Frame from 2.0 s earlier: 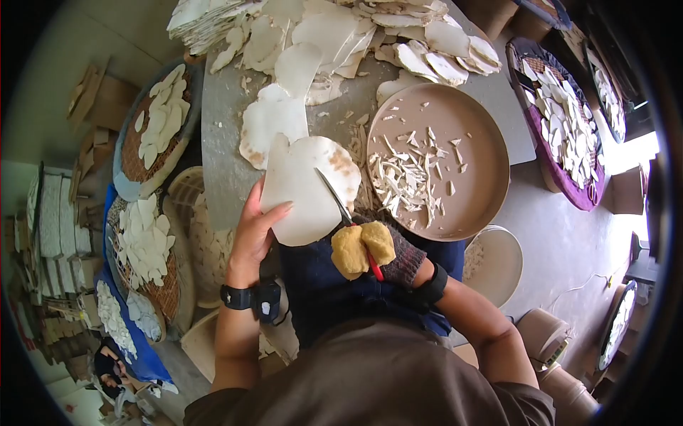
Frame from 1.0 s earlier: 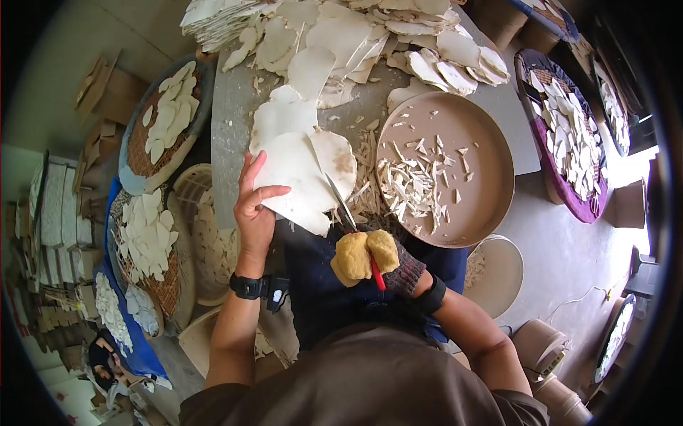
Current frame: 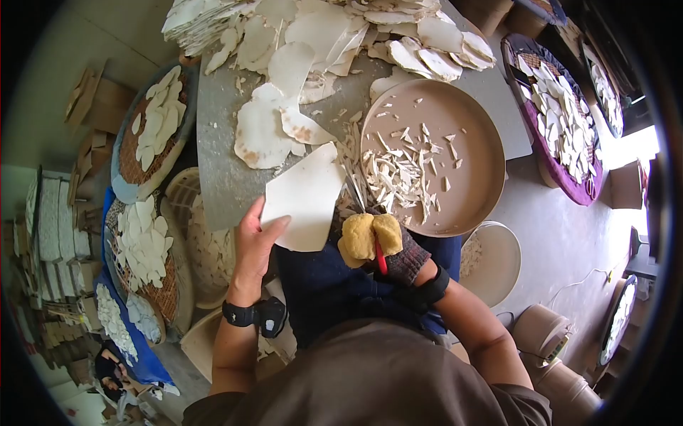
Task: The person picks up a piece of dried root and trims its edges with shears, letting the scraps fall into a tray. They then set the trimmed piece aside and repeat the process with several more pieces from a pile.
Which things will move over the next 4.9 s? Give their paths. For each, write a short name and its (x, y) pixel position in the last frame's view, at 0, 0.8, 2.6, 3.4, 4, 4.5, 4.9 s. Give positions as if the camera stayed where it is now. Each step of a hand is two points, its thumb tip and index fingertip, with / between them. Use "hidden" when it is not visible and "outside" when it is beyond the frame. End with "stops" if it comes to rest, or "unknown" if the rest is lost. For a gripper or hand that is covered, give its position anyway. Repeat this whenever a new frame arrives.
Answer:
shears with padded red handles: (365, 215) (367, 228) (369, 216) (364, 245) (360, 252) (356, 254) (357, 258)
large white root slice: (303, 198) (278, 190) (297, 209) (197, 156) hidden hidden hidden
curved brown-stained root offcut: (305, 127) (305, 127) (305, 127) (305, 127) (312, 121) (199, 322) hidden
left hand: (286, 218)/(277, 190) (251, 203)/(250, 188) (277, 214)/(261, 185) (176, 176)/(182, 168) (284, 121)/(293, 114) (219, 319)/(215, 315) (209, 238)/(206, 230)
right hand: (359, 236)/(346, 233) (375, 250)/(359, 248) (373, 228)/(358, 226) (365, 269)/(359, 262) (362, 280)/(355, 267) (360, 283)/(352, 271) (362, 286)/(356, 273)

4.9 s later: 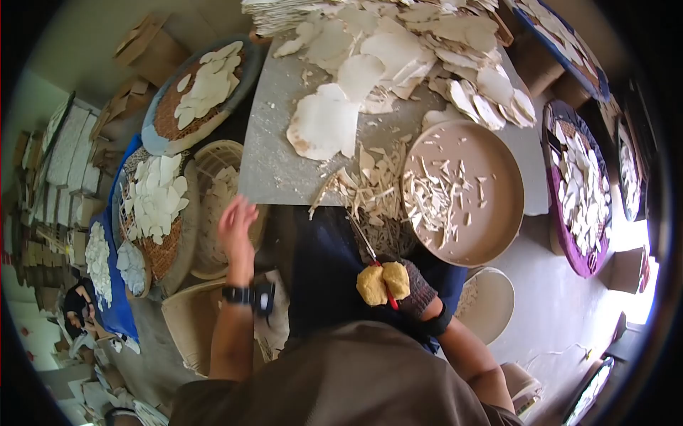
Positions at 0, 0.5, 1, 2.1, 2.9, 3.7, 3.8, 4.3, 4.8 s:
shears with padded red handles: (377, 263) (373, 263) (379, 260) (415, 244) (424, 250) (428, 254) (425, 255) (422, 241) (419, 240)
large brown-spotted root slice: (323, 124) (330, 121) (330, 111) (365, 184) (395, 182) (392, 187) (391, 188) (387, 192) (380, 207)
left hand: (242, 205)/(240, 197) (313, 142)/(291, 136) (303, 130)/(299, 123) (330, 189)/(330, 160) (339, 168)/(339, 175) (342, 174)/(347, 177) (342, 171)/(349, 166) (343, 207)/(340, 176) (338, 209)/(332, 180)
right hand: (374, 289)/(371, 276) (377, 288)/(369, 272) (380, 285)/(377, 265) (415, 261)/(402, 259) (421, 279)/(414, 264) (421, 279)/(416, 268) (415, 280)/(411, 267) (419, 259)/(411, 246) (423, 253)/(414, 242)

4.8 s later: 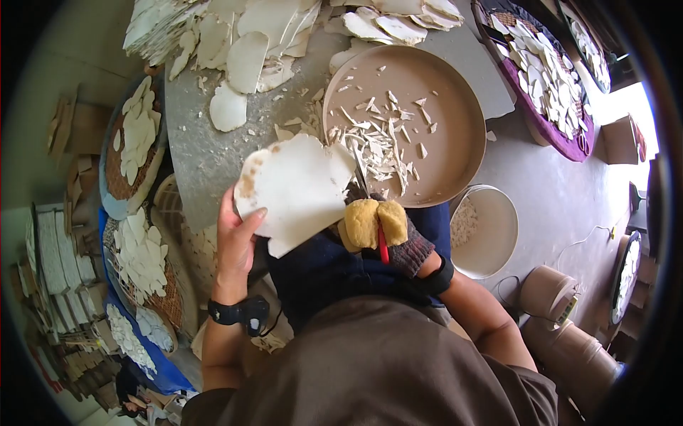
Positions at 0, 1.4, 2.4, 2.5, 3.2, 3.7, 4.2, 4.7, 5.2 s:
shears with padded red handles: (367, 200) (339, 212) (329, 209) (328, 206) (339, 193) (343, 197) (330, 199) (339, 193) (331, 212)
large brown-spotted root slice: (293, 192) (264, 162) (254, 189) (254, 187) (261, 170) (276, 190) (259, 183) (267, 178) (253, 169)
left hand: (262, 209)/(248, 180) (245, 202)/(240, 176) (220, 185)/(216, 196) (220, 185)/(217, 194) (241, 205)/(234, 185) (260, 228)/(247, 205) (272, 210)/(242, 197) (269, 209)/(242, 187) (247, 197)/(213, 177)
right hand: (378, 212)/(363, 204) (341, 247)/(338, 231) (339, 230)/(317, 229) (335, 223)/(314, 230) (336, 220)/(325, 213) (334, 227)/(325, 211) (325, 232)/(315, 218) (329, 233)/(317, 219) (334, 243)/(321, 232)

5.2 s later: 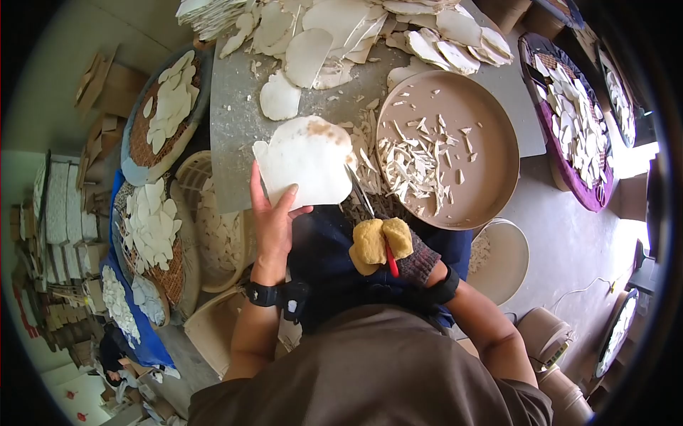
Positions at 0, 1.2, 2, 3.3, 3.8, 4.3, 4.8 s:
shears with padded red handles: (374, 218) (368, 220) (365, 232) (354, 223) (345, 205) (351, 194) (342, 245)
large brown-spotted root slice: (304, 162) (325, 185) (311, 200) (334, 154) (337, 153) (347, 153) (347, 153)
curved brown-stained root offcut: hidden hidden hidden (295, 141) (298, 144) (259, 173) hidden
left hand: (295, 189)/(260, 162) (298, 200)/(288, 161) (284, 167)/(290, 157) (306, 183)/(283, 149) (308, 180)/(287, 146) (275, 201)/(243, 177) (241, 270)/(244, 260)
right hand: (371, 249)/(360, 236) (374, 253)/(360, 240) (379, 261)/(364, 249) (362, 242)/(345, 236) (351, 221)/(334, 218) (348, 232)/(344, 219) (354, 272)/(342, 265)

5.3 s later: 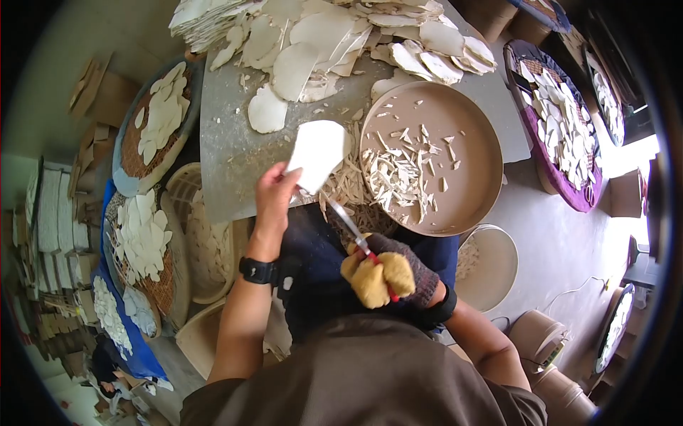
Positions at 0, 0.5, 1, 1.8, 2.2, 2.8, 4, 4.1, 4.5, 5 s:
shears with padded red handles: (363, 246) (371, 221) (389, 222) (395, 224) (379, 236) (356, 246) (365, 227) (365, 227) (372, 216) (376, 221)
large brown-spotted root slice: (317, 154) (328, 194) (348, 187) (352, 200) (236, 164) hidden hidden hidden hidden hidden
small white root piece: hidden hidden hidden hidden (332, 160) (325, 161) (341, 181) (340, 183) (350, 197) (351, 175)
left hand: (300, 169)/(299, 163) (307, 189)/(297, 168) (338, 181)/(320, 157) (349, 190)/(352, 164) (225, 159)/(221, 142) (321, 163)/(314, 155) (337, 183)/(334, 165) (335, 185)/(332, 167) (342, 194)/(341, 177) (346, 174)/(343, 161)
right hand: (371, 261)/(359, 255) (363, 246)/(356, 229) (382, 244)/(372, 234) (386, 254)/(377, 239) (377, 266)/(372, 257) (358, 267)/(351, 257) (359, 261)/(355, 245) (359, 263)/(354, 245) (362, 244)/(354, 225) (365, 246)/(359, 232)

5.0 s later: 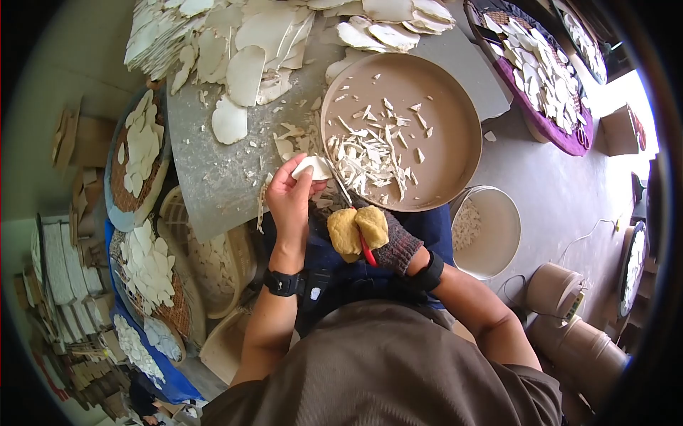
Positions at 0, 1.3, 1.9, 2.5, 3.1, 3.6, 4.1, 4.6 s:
shears with padded red handles: (351, 208) (308, 281) (333, 212) (331, 211) (339, 205) (339, 211) (332, 216) (322, 230)
small white root fragment: (284, 146) (279, 148) (279, 162) (293, 175) (305, 170) (305, 171) (295, 185) (174, 214)
left hand: (308, 168)/(305, 155) (270, 151)/(262, 159) (267, 169)/(264, 163) (289, 175)/(287, 166) (302, 170)/(295, 159) (301, 172)/(301, 165) (288, 183)/(289, 178) (173, 221)/(167, 211)
right hand: (344, 236)/(336, 223) (323, 296)/(312, 278) (343, 217)/(327, 216) (329, 246)/(323, 227) (335, 229)/(327, 217) (334, 236)/(327, 227) (330, 242)/(326, 238) (329, 249)/(322, 247)

